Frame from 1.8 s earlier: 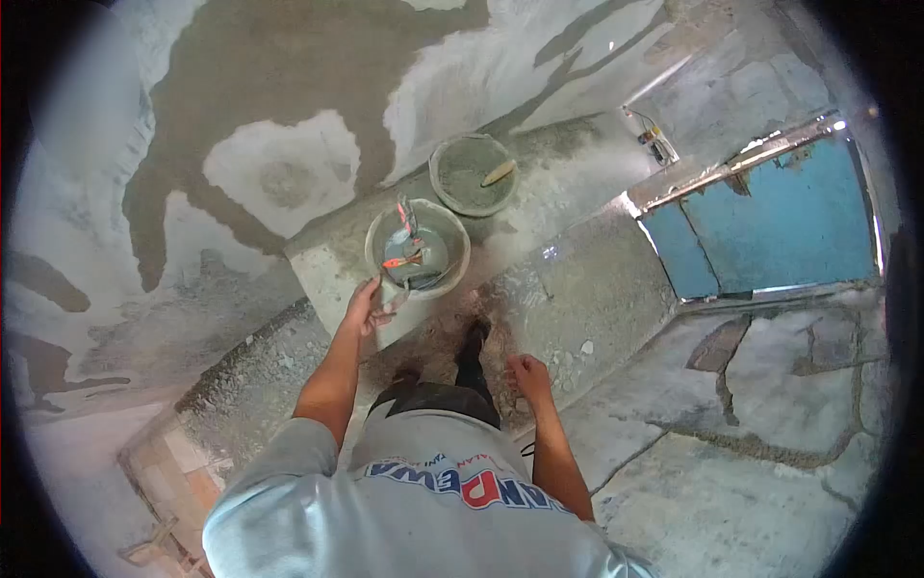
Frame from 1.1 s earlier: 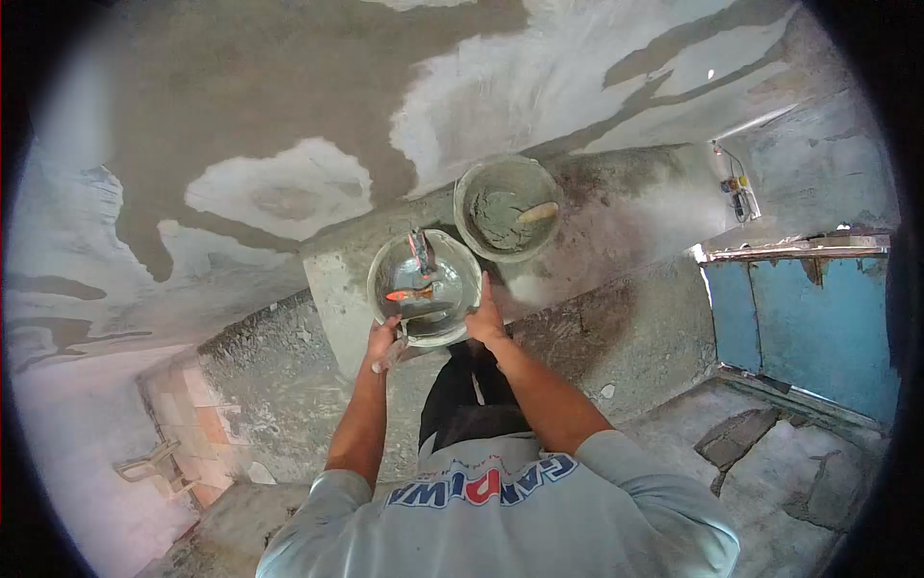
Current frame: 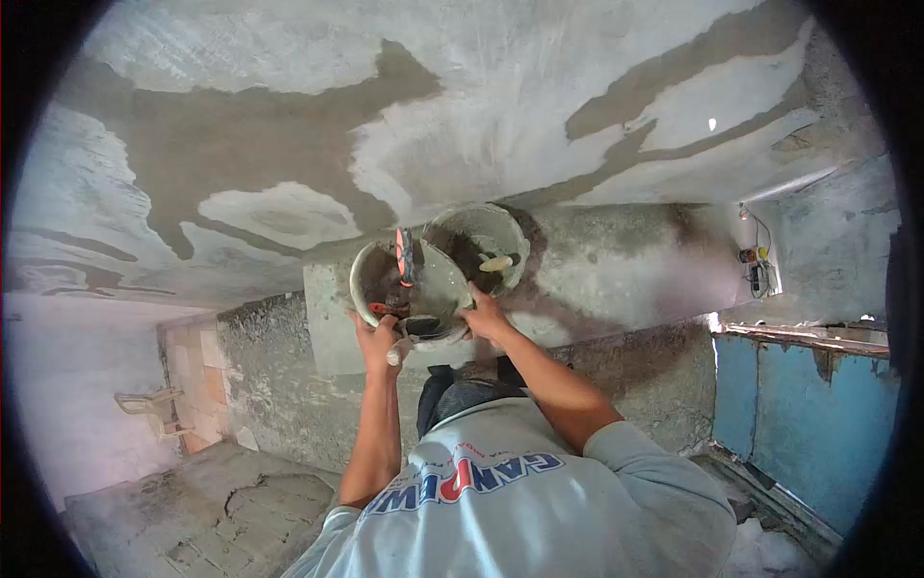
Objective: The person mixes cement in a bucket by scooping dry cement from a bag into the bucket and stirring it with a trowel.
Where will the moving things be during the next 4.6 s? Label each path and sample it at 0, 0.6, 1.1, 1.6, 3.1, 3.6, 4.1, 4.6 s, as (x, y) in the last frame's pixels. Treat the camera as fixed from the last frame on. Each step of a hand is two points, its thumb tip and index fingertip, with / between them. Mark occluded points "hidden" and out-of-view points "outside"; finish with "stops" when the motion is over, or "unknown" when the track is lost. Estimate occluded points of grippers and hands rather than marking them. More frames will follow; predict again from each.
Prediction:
grey water bucket with tools: (410, 290) (412, 291) (414, 289) (420, 284) (417, 291) (380, 310) stops
trowel with pale wooden handle: (497, 263) (497, 263) (497, 263) (497, 263) (497, 263) (502, 248) (482, 233) (492, 247)
left hand: (394, 316)/(371, 297) (396, 314)/(378, 295) (395, 310)/(380, 295) (410, 303)/(376, 276) (405, 312)/(374, 284) (361, 350)/(352, 333) (362, 354)/(362, 341) (454, 329)/(456, 335)
right hand: (461, 312)/(471, 281) (458, 312)/(469, 285) (447, 295)/(471, 283) (442, 303)/(467, 292) (445, 309)/(470, 295) (499, 262)/(500, 258) (484, 246)/(486, 244) (489, 261)/(493, 258)

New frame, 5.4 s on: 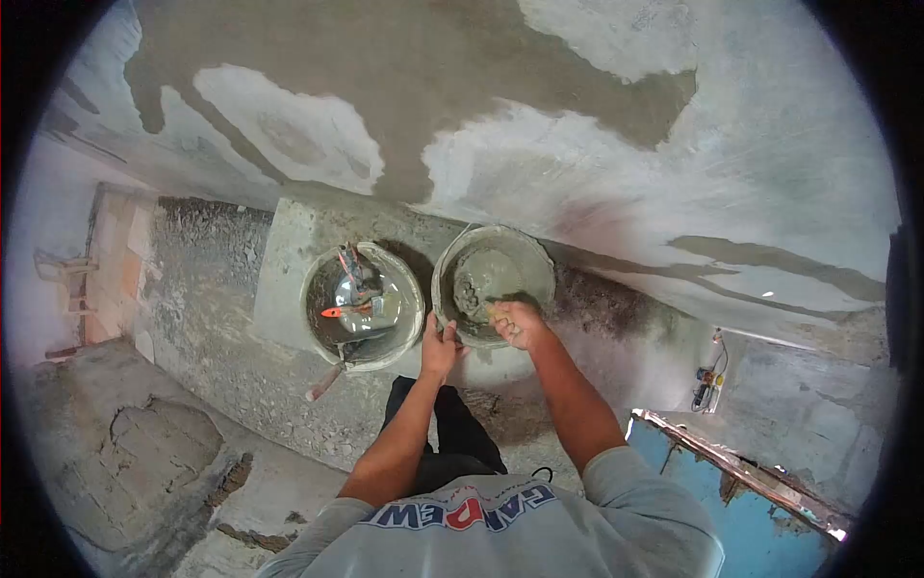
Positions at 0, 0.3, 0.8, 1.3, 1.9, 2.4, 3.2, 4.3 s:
trowel with pale wooden handle: (494, 311) (487, 313) (479, 300) (501, 288) (504, 293) (500, 291) (523, 286) (506, 267)
right hand: (497, 302)/(491, 306) (482, 312)/(479, 314) (473, 299)/(477, 295) (495, 294)/(500, 288) (499, 301)/(502, 297) (500, 304)/(499, 301) (526, 291)/(526, 287) (509, 263)/(505, 266)

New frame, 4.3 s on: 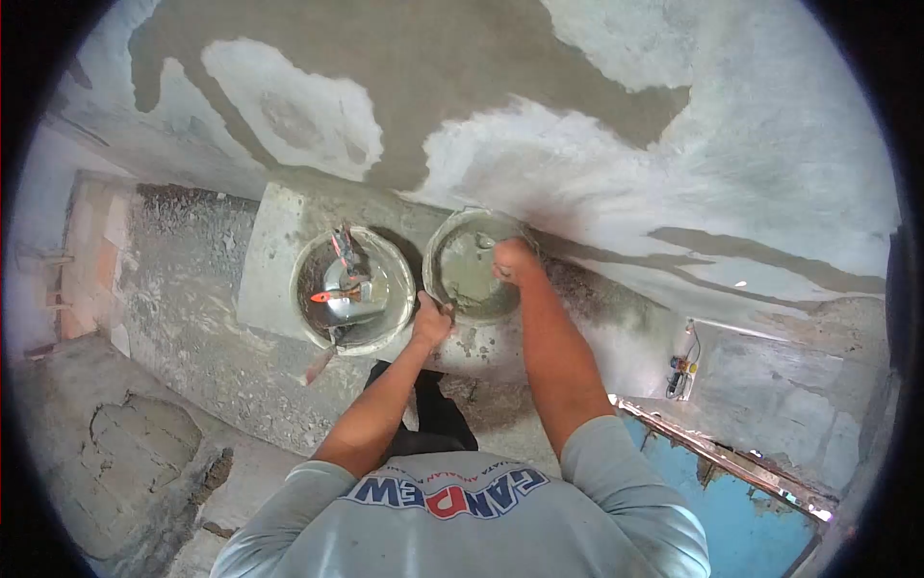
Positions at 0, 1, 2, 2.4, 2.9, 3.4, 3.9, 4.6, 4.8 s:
trowel with pale wooden handle: (495, 253) (468, 284) (488, 287) (496, 257) (492, 266) (500, 277) (505, 282) (513, 272) (515, 270)
right hand: (496, 250)/(492, 253) (477, 287)/(482, 288) (489, 292)/(490, 292) (502, 266)/(502, 263) (509, 281)/(504, 273) (501, 291)/(512, 292) (511, 295)/(512, 290) (515, 292)/(515, 291) (523, 291)/(522, 286)

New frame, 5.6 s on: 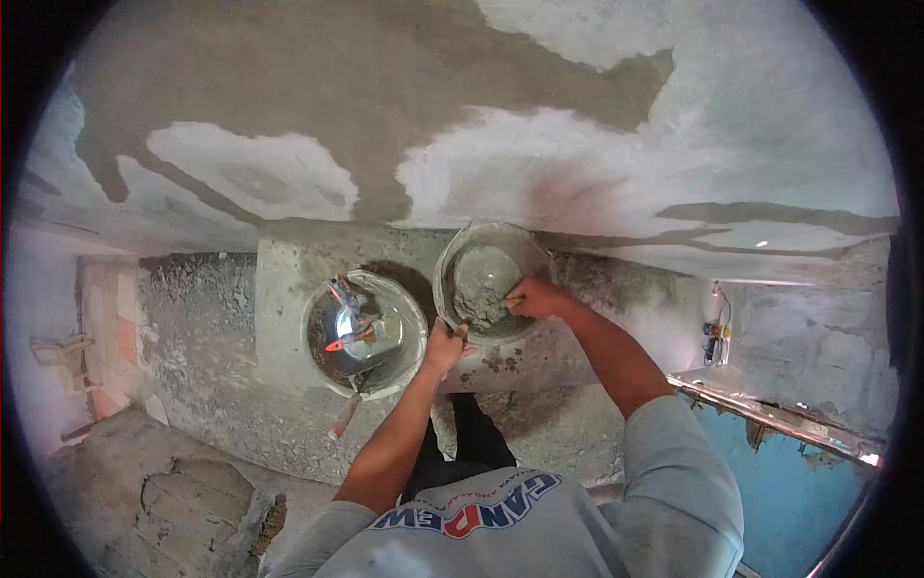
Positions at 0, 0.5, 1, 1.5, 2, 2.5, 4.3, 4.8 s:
grey water bucket with tools: (364, 334) (364, 334) (364, 334) (364, 334) (364, 334) (364, 334) hidden (738, 378)
grey cement mixing bucket: (494, 283) (495, 283) (498, 284) (536, 290) (527, 288) (564, 301) (564, 301) hidden
trowel with pale wooden handle: (510, 302) (514, 301) (509, 289) (497, 289) (504, 290) (545, 322) hidden hidden
blue door: (791, 491) (791, 491) (791, 491) (791, 491) (791, 491) (791, 491) hidden (804, 524)
left hand: (465, 327)/(457, 316) (463, 326)/(457, 317) (462, 325)/(455, 320) (465, 298)/(446, 286) (482, 249)/(459, 220) (520, 290)/(505, 297) unknown
right hand: (516, 315)/(511, 307) (512, 288)/(505, 299) (503, 304)/(506, 301) (494, 298)/(493, 298) (500, 305)/(497, 303) (588, 372)/(601, 350) unknown

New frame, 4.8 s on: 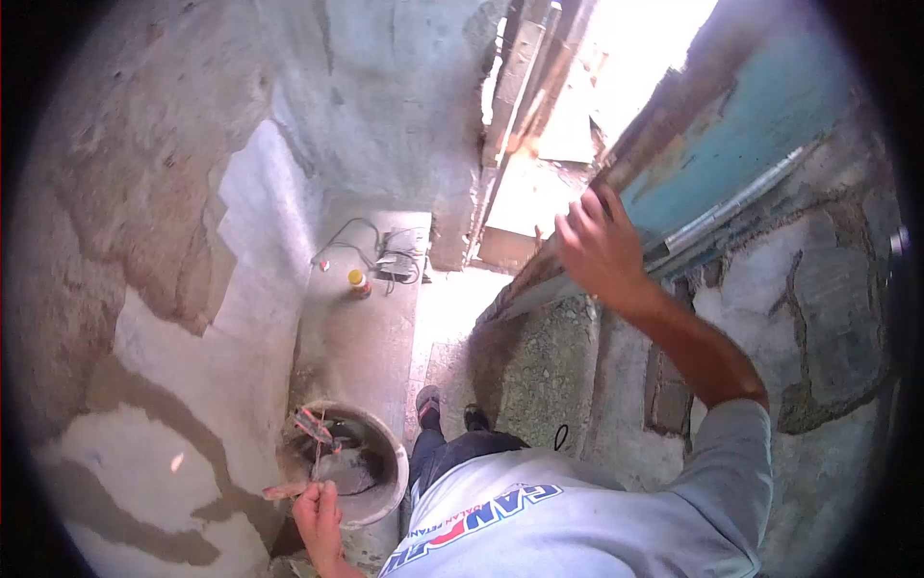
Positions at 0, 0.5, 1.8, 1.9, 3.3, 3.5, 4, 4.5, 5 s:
grey water bucket with tools: (342, 462) (449, 318) (579, 100) (552, 92) (368, 141) (356, 143) (342, 143) (336, 136) (334, 134)
blue door: (707, 159) (737, 274) (650, 196) stops
green plastic water dipper: hidden hidden hidden hidden (335, 150) (335, 150) (335, 145) (330, 125) (314, 132)
left hand: (328, 485)/(331, 502) (437, 318)/(422, 333) (568, 78)/(570, 90) (544, 79)/(545, 89) (372, 138)/(377, 135) (360, 140)/(365, 138) (347, 139)/(352, 138) (339, 134)/(341, 133) (338, 132)/(338, 131)
right hand: (564, 232)/(566, 220) (623, 407)/(639, 413) (639, 259)/(640, 271) (634, 228)/(636, 240) (348, 119)/(341, 120) (340, 139)/(328, 140) (345, 134)/(341, 134) (341, 114)/(340, 114) (333, 121)/(330, 120)

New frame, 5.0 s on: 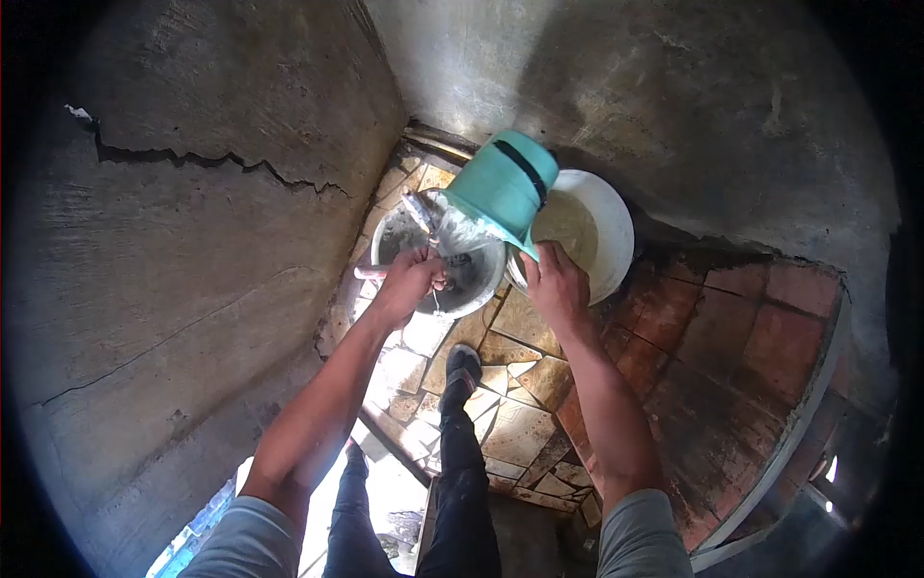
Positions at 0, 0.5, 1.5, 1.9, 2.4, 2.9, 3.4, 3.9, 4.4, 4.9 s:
grey water bucket with tools: (437, 254) (423, 248) (437, 248) (424, 260) (299, 412) (258, 558) outside outside (93, 523) (53, 446)
green plastic water dipper: (502, 188) (552, 208) (548, 226) (536, 211) (555, 256) hidden hidden hidden hidden hidden
left hand: (441, 267)/(437, 267) (420, 264)/(417, 261) (440, 259)/(440, 265) (428, 277)/(425, 282) (329, 441)/(319, 441) (272, 571)/(271, 565) outside outside (88, 515)/(96, 527) (54, 448)/(60, 460)
right hand: (524, 258)/(537, 248) (570, 265)/(570, 252) (554, 282)/(566, 275) (542, 267)/(550, 266) (582, 263)/(577, 253) (297, 533)/(297, 501) unknown

